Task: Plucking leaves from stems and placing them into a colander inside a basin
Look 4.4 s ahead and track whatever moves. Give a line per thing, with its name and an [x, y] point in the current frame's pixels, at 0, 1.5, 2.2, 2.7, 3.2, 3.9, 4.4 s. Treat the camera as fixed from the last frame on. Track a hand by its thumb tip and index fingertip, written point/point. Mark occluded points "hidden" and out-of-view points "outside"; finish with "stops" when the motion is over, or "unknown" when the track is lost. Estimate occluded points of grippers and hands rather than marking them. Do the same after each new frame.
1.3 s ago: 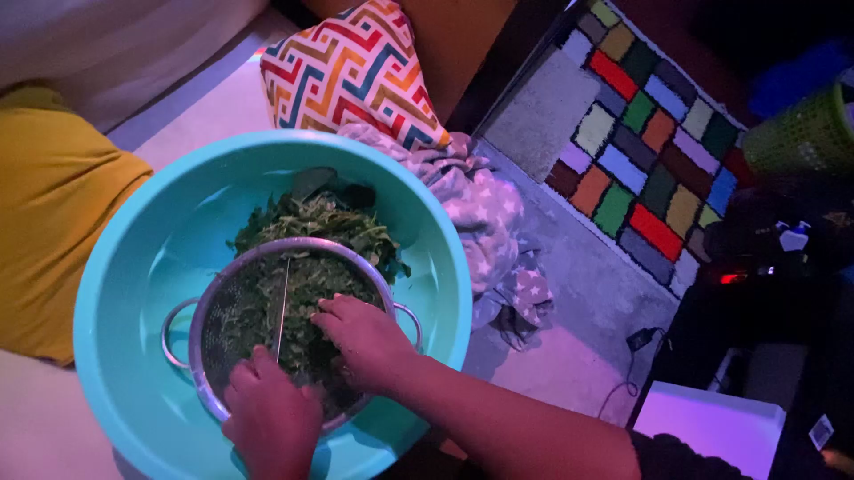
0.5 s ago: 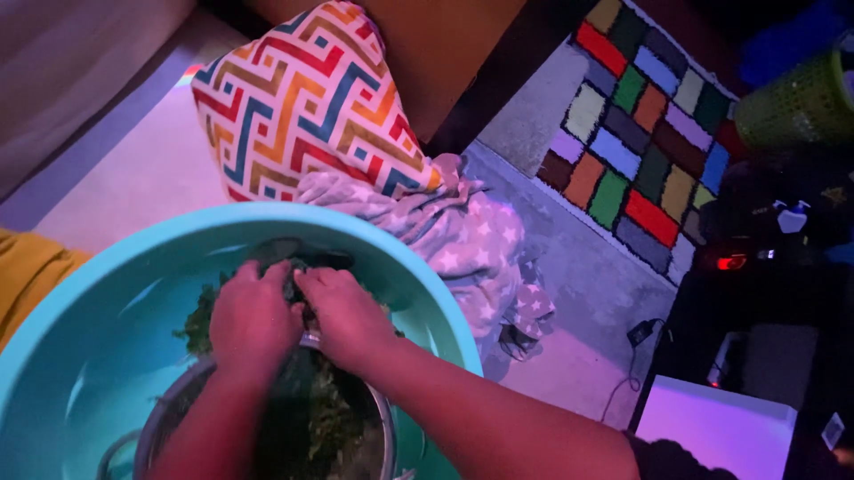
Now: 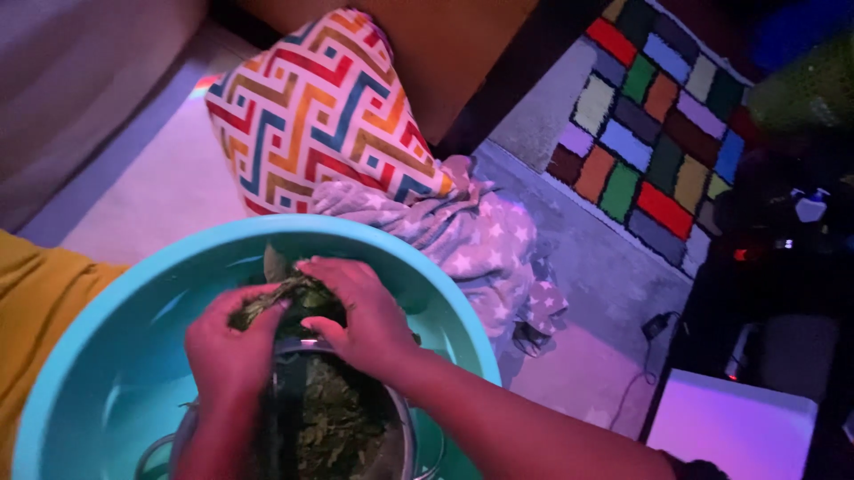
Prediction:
bunch of leafy green stems: [278, 297] [306, 397] outside hidden hidden hidden outside
left hand: [281, 306]/[271, 288] [285, 381]/[272, 351] outside unknown
right hand: [305, 326]/[303, 265] [318, 336]/[321, 328] outside unknown

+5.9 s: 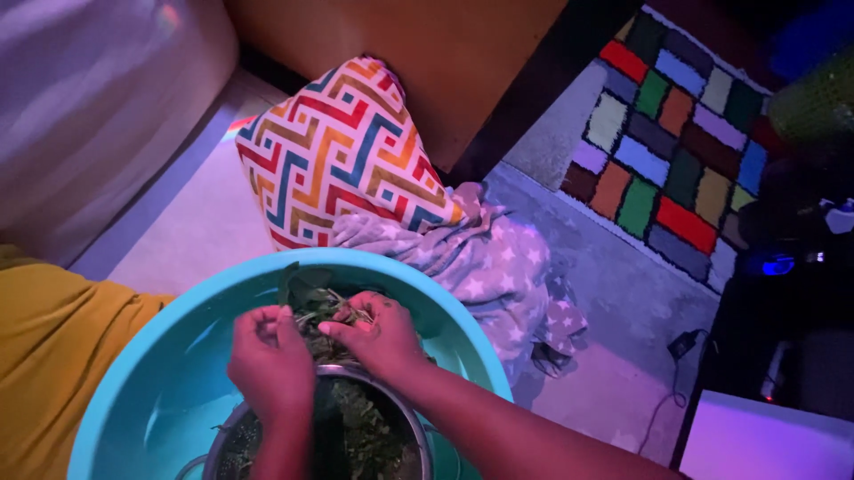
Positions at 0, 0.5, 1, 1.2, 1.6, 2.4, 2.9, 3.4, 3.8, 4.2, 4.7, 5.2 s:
bunch of leafy green stems: [334, 313] [347, 328] [350, 329] [352, 325] [339, 347] [339, 309] [308, 304] [320, 303] [319, 327] [334, 322] [344, 327] [346, 325]
left hand: [287, 311]/[276, 316] [317, 336]/[313, 336] [348, 339]/[341, 313] [324, 334]/[321, 325] [324, 345]/[321, 344] [286, 336]/[281, 326] [283, 315]/[274, 305] [266, 327]/[264, 318] [276, 320]/[266, 312] [308, 336]/[310, 325] [323, 336]/[327, 325] [336, 342]/[327, 331]
right hand: [325, 329]/[342, 321] [336, 321]/[336, 318] [350, 307]/[351, 310] [369, 294]/[351, 302] [343, 329]/[312, 335] [341, 307]/[331, 322] [306, 312]/[303, 320] [311, 318]/[308, 305] [307, 352]/[307, 334] [320, 338]/[323, 327] [345, 308]/[321, 317] [339, 312]/[316, 315]

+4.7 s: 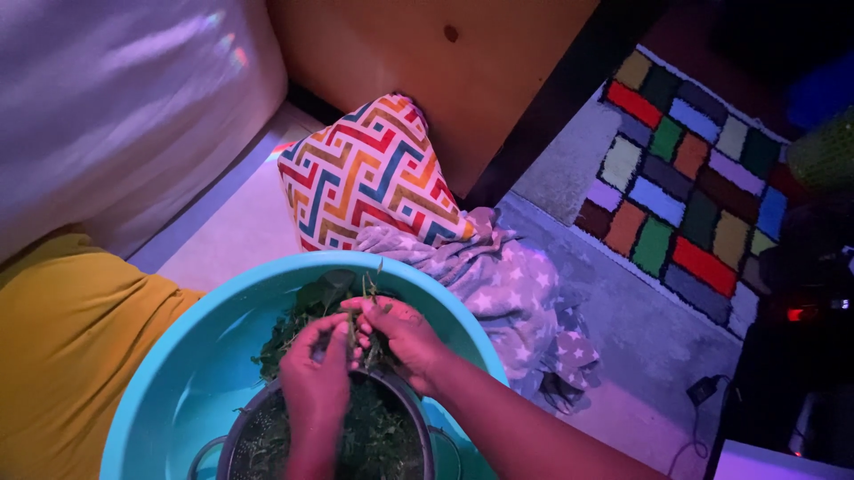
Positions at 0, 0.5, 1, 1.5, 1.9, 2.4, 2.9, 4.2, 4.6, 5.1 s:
bunch of leafy green stems: [364, 320] [366, 317] [356, 319] [359, 307] [331, 297] [290, 300] [320, 298] [341, 345] [368, 366] [358, 345]
left hand: [345, 328]/[348, 319] [357, 331]/[349, 321] [348, 336]/[340, 329] [360, 338]/[351, 320] [315, 353]/[309, 343] [296, 321]/[286, 308] [288, 320]/[277, 311] [315, 347]/[303, 332] [346, 379]/[341, 349] [337, 358]/[330, 349]
right hand: [367, 301]/[344, 309] [361, 304]/[340, 307] [358, 305]/[332, 309] [355, 300]/[336, 310] [331, 306]/[314, 312] [296, 307]/[288, 306] [324, 303]/[314, 304] [318, 370]/[320, 349] [360, 337]/[354, 335] [375, 315]/[333, 322]

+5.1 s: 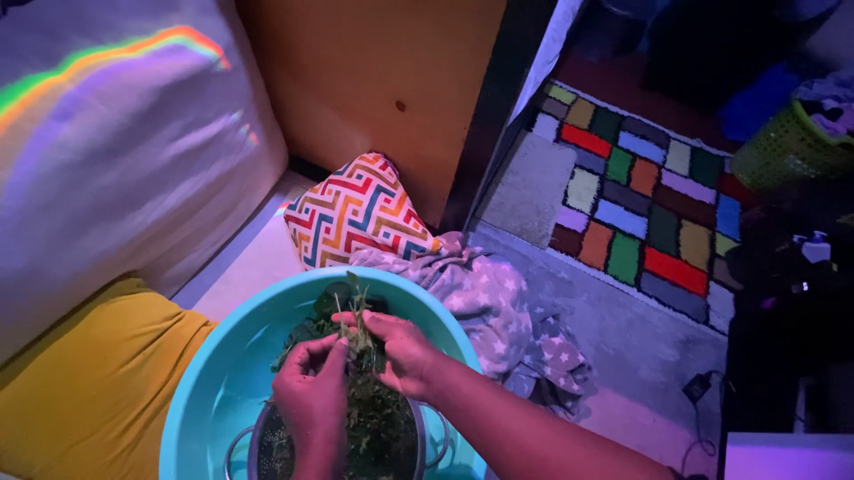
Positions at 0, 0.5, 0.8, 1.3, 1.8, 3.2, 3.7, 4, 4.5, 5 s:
bunch of leafy green stems: [358, 333] [343, 312] [350, 308] [301, 330] [284, 319] [351, 329] [355, 324] [351, 324] [387, 303] [370, 301]
left hand: [341, 342]/[336, 337] [345, 332]/[336, 329] [347, 336]/[342, 330] [282, 362]/[279, 354] [280, 343]/[271, 337] [326, 341]/[336, 322] [331, 331]/[334, 325] [310, 332]/[320, 329] [282, 334]/[297, 326] [349, 325]/[342, 318]
right hand: [369, 310]/[337, 319] [343, 312]/[322, 324] [351, 295]/[334, 313] [300, 347]/[298, 342] [283, 337]/[275, 315] [346, 320]/[342, 320] [350, 318]/[349, 315] [354, 312]/[348, 315] [375, 292]/[370, 295] [356, 298]/[354, 299]

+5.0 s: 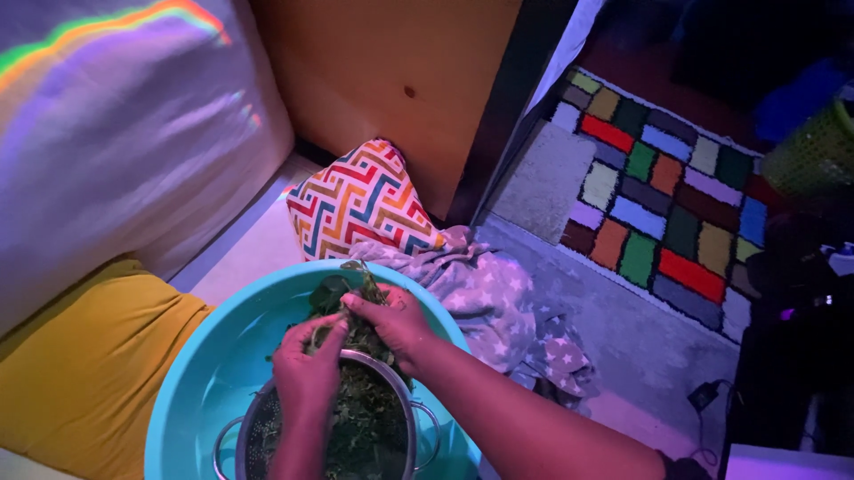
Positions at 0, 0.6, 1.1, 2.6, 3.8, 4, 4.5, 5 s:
bunch of leafy green stems: [363, 301] [366, 309] [344, 305] [350, 293] [325, 306] [332, 297] [348, 308] [354, 320]
left hand: [340, 326]/[334, 317] [329, 324]/[320, 322] [336, 311]/[324, 315] [319, 333]/[296, 284] [321, 315]/[311, 318] [333, 317]/[329, 311] [314, 317]/[313, 304] [320, 347]/[318, 325]
right hand: [348, 298]/[347, 298] [366, 288]/[354, 305] [348, 294]/[334, 309] [334, 304]/[334, 298] [331, 311]/[317, 323] [338, 301]/[319, 314] [348, 285]/[342, 297] [345, 335]/[349, 320]

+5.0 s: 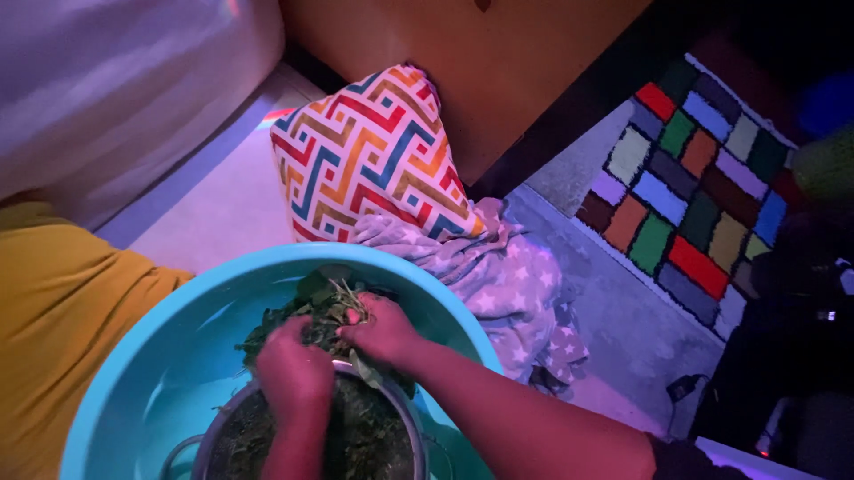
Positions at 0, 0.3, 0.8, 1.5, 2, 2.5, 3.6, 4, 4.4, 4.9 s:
bunch of leafy green stems: [351, 315] [347, 308] [349, 288] [340, 337] [341, 355] [363, 342] [354, 353] [374, 345] [346, 349] [352, 354]
left hand: [307, 348]/[305, 318] [329, 324]/[303, 297] [311, 316]/[302, 302] [301, 330]/[305, 306] [297, 374]/[317, 347] [301, 387]/[302, 350] [313, 334]/[316, 326] [353, 357]/[347, 331] [322, 332]/[310, 331] [333, 355]/[333, 332]
right hand: [339, 335]/[344, 312] [340, 322]/[337, 298] [346, 300]/[345, 290] [334, 356]/[323, 329] [334, 331]/[329, 342] [335, 324]/[335, 322] [337, 334]/[344, 351] [359, 302]/[352, 305] [337, 308]/[318, 323] [374, 295]/[319, 318]

